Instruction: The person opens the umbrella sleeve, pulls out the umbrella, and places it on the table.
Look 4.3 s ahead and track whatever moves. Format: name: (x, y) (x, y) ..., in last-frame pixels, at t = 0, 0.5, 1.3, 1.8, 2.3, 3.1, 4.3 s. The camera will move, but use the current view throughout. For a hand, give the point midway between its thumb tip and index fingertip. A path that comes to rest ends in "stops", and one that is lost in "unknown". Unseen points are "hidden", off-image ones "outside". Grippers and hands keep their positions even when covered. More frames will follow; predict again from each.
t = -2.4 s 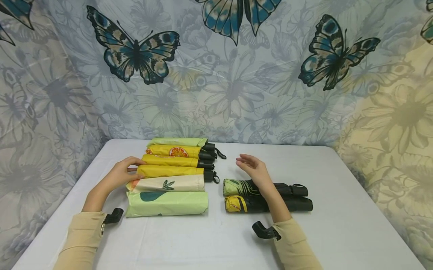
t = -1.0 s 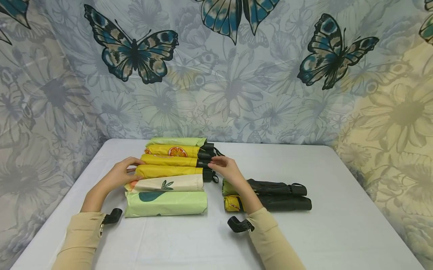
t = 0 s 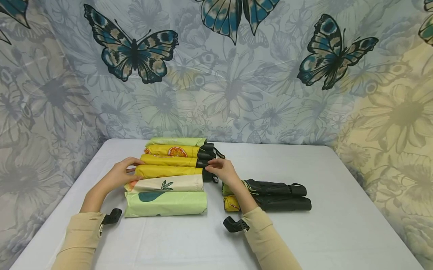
right hand: (212, 166) (211, 169) (210, 178) (211, 177) (212, 172) (215, 169) (225, 164)

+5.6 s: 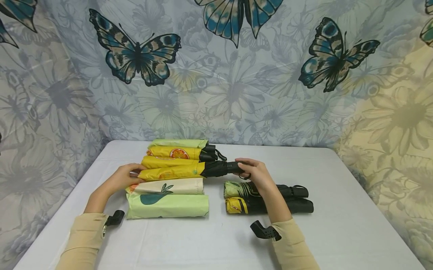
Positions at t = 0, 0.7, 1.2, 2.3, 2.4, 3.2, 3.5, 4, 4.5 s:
black and green folded umbrella: (221, 169) (222, 169) (223, 169) (230, 168) (231, 168) (237, 168) (241, 168) (251, 171) (259, 173)
right hand: (243, 162) (245, 162) (247, 161) (260, 159) (262, 159) (275, 158) (281, 158) (292, 162) (300, 165)

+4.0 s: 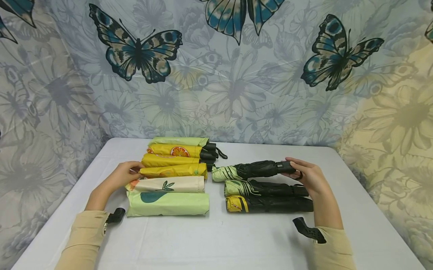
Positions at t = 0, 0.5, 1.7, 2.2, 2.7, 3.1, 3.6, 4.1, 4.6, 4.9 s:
black and green folded umbrella: (252, 170) (260, 171) (260, 175) stops
right hand: (294, 161) (302, 164) (300, 172) (300, 175) (299, 177) (299, 176) (300, 171) (300, 162) (290, 155) (280, 153)

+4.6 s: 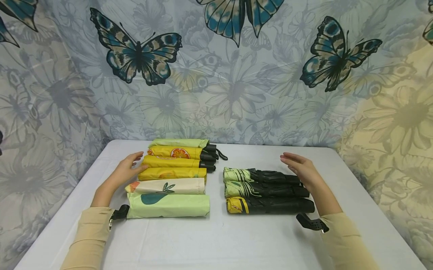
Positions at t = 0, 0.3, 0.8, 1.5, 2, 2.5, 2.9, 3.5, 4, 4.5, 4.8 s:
right hand: (289, 156) (280, 154) (262, 153) (236, 152) (224, 155) (217, 158) (216, 160) (216, 163) (215, 163) (212, 160) (216, 157)

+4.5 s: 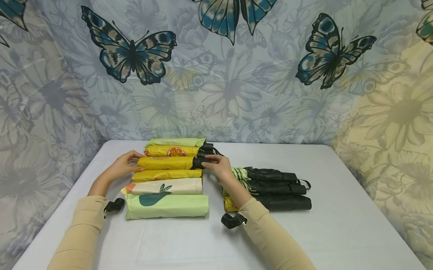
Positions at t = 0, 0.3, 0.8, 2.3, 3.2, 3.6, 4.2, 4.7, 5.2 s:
black and green folded umbrella: (200, 163) (201, 160) (205, 161) (214, 158) (225, 157) (230, 158) (240, 157) (250, 159) (253, 161)
right hand: (208, 160) (213, 156) (220, 155) (238, 150) (259, 146) (269, 147) (281, 146) (292, 150) (290, 150)

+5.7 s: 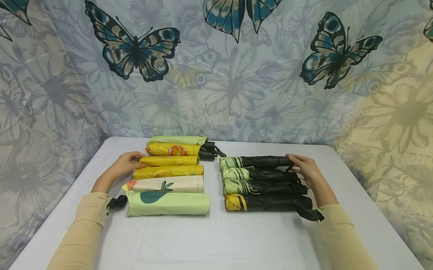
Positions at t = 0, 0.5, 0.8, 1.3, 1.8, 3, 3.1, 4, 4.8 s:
left hand: (152, 162) (152, 162) (152, 162) (152, 162) (152, 154) (154, 143) (154, 143) (159, 143) (160, 147)
right hand: (295, 154) (293, 160) (292, 161) (291, 162) (293, 157) (261, 143) (258, 143) (237, 142) (217, 145)

